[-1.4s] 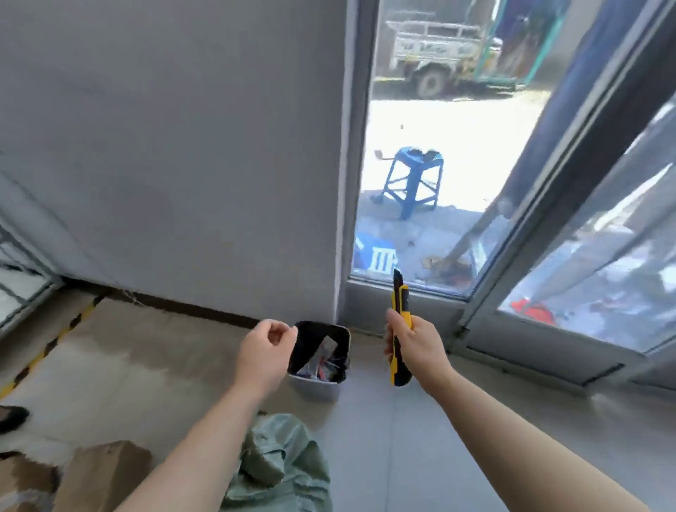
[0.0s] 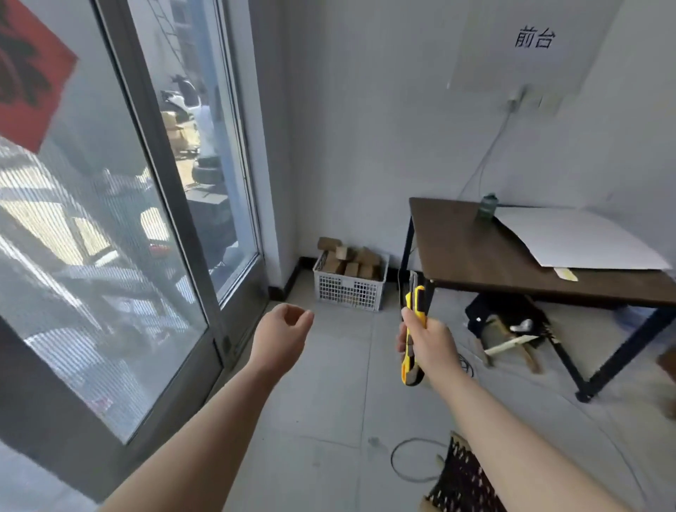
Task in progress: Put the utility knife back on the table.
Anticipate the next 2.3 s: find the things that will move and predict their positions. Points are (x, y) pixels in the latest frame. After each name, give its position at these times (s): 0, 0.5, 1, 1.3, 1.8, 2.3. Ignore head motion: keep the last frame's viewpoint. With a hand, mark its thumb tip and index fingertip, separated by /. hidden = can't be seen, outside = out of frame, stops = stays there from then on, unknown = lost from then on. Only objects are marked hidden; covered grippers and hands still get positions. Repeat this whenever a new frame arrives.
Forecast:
yellow and black utility knife: (414, 329) (414, 250) (423, 210) (431, 205) (447, 227) (454, 241)
left hand: (310, 310)/(308, 316) (347, 227)/(346, 231) (372, 194)/(371, 199) (387, 187)/(387, 192) (409, 201)/(407, 205) (416, 213)/(414, 216)
right hand: (405, 311)/(399, 333) (410, 237)/(405, 251) (421, 201)/(417, 211) (431, 195)/(428, 204) (449, 220)/(445, 227) (455, 235)/(453, 240)

